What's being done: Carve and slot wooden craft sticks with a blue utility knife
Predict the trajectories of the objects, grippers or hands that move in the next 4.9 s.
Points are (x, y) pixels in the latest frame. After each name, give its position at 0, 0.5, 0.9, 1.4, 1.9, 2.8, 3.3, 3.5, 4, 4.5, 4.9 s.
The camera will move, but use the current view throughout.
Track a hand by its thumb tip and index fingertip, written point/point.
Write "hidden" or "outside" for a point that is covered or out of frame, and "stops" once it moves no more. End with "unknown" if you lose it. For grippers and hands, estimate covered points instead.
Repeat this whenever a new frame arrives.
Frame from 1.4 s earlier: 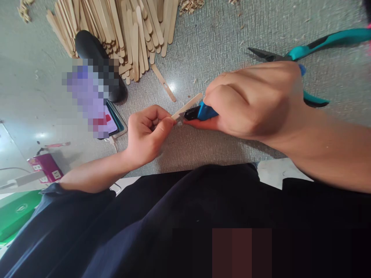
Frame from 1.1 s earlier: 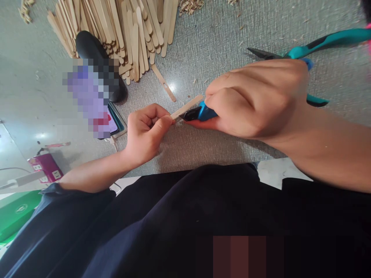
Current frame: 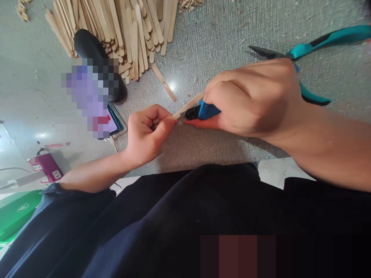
wooden craft stick: (177, 116) (176, 115) (176, 114) (177, 117) (178, 117) (184, 122) (183, 123) (183, 122) stops
blue utility knife: (223, 103) (223, 103) (222, 104) (220, 109) (218, 109) (220, 114) (219, 113) (219, 112) (220, 106) (221, 116) (220, 118)
left hand: (177, 119)/(170, 131) (176, 117)/(168, 129) (178, 114)/(169, 130) (175, 119)/(171, 130) (173, 120)/(172, 130) (175, 122)/(177, 129) (177, 118)/(176, 129) (176, 115)/(176, 127) (172, 110)/(176, 117) (176, 113)/(173, 110) (174, 114)/(175, 112)

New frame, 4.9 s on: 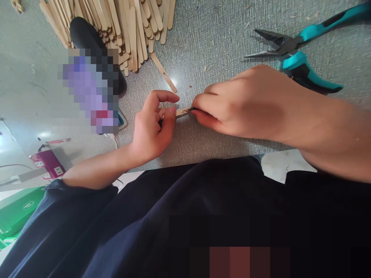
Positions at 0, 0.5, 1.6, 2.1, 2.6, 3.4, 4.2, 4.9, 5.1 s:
wooden craft stick: (184, 112) (185, 112) (185, 112) (185, 112) (186, 115) (188, 124) (176, 94) (172, 102) (176, 102)
blue utility knife: (223, 110) (224, 110) (224, 111) (224, 111) (224, 114) (224, 119) (222, 97) (208, 113) (208, 114)
left hand: (175, 106)/(176, 104) (176, 107)/(175, 104) (175, 109)/(179, 106) (176, 112)/(180, 106) (176, 118)/(186, 108) (180, 118)/(189, 112) (180, 117)/(182, 105) (184, 106)/(178, 116) (182, 107)/(180, 117)
right hand: (195, 109)/(200, 114) (194, 110)/(200, 116) (196, 112)/(210, 117) (198, 111)/(210, 118) (196, 115)/(209, 123) (193, 127)/(208, 132) (189, 106)/(204, 112) (182, 109)/(193, 123) (184, 110)/(195, 123)

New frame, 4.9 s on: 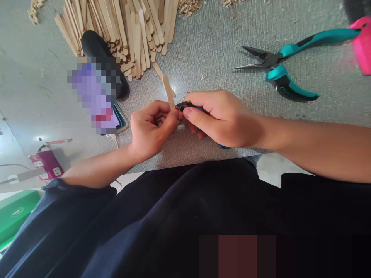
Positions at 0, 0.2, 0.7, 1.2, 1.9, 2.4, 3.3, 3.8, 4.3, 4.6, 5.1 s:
wooden craft stick: (172, 105) (176, 105) (176, 105) (179, 108) (179, 105) (180, 104) stops
blue utility knife: (205, 115) (205, 116) (206, 122) (211, 133) (218, 127) (217, 124) (213, 121) (210, 116) stops
left hand: (183, 108)/(177, 118) (181, 109)/(180, 119) (181, 111)/(178, 122) (180, 115)/(177, 124) (184, 111)/(180, 120) (187, 110)/(180, 119) (188, 110)/(180, 118) (187, 109)/(178, 118) stops

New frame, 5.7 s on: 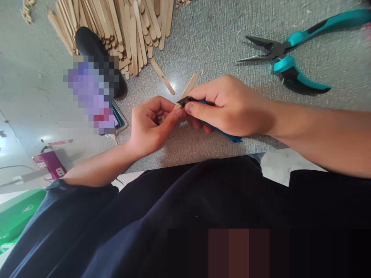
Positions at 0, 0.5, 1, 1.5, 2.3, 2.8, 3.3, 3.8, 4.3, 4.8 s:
blue utility knife: (209, 115) (208, 118) (210, 120) (213, 125) (213, 127) (213, 128) (212, 129) (207, 123) (208, 116) (207, 111)
left hand: (195, 120)/(177, 120) (191, 108)/(176, 117) (186, 105)/(173, 114) (188, 108)/(176, 118) (185, 106)/(175, 119) (182, 108)/(175, 120) (183, 110)/(175, 121) stops
right hand: (181, 109)/(196, 125) (178, 107)/(191, 121) (179, 107)/(189, 120) (178, 109)/(187, 121) (172, 109)/(186, 120) (180, 111)/(188, 122) (179, 109)/(187, 122) (178, 106)/(187, 120) (183, 95)/(189, 110) (181, 109)/(188, 119)

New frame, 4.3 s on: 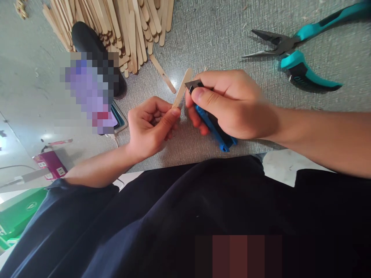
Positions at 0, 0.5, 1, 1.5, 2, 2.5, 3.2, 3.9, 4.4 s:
wooden craft stick: (177, 101) (176, 103) (177, 106) (179, 110) (180, 110) (179, 106) (179, 107) (180, 105) (182, 103)
blue utility knife: (210, 116) (209, 111) (210, 114) (213, 122) (221, 129) (224, 127) (222, 128) (224, 132) (219, 125)
left hand: (186, 110)/(172, 121) (184, 112)/(174, 119) (185, 111)/(174, 121) (181, 113)/(174, 122) (186, 114)/(174, 124) (187, 111)/(177, 120) (187, 111)/(176, 122) (187, 112)/(180, 119) (184, 110)/(181, 116)
right hand: (184, 94)/(190, 109) (183, 108)/(190, 118) (187, 109)/(186, 118) (187, 114)/(197, 121) (182, 114)/(194, 124) (180, 111)/(192, 123) (184, 111)/(192, 123) (182, 116)/(195, 127) (184, 108)/(196, 120)

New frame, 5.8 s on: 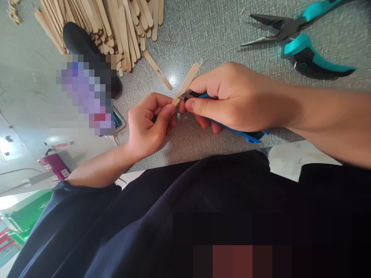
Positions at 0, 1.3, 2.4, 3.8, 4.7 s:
blue utility knife: (219, 115) (225, 113) (217, 113) (206, 115) (205, 115)
left hand: (180, 106)/(176, 112) (182, 107)/(177, 113) (183, 106)/(174, 114) (180, 105)/(173, 113) (176, 99)/(176, 113)
right hand: (181, 107)/(202, 121) (177, 107)/(190, 120) (180, 105)/(194, 119) (175, 102)/(188, 115) (175, 105)/(185, 119)

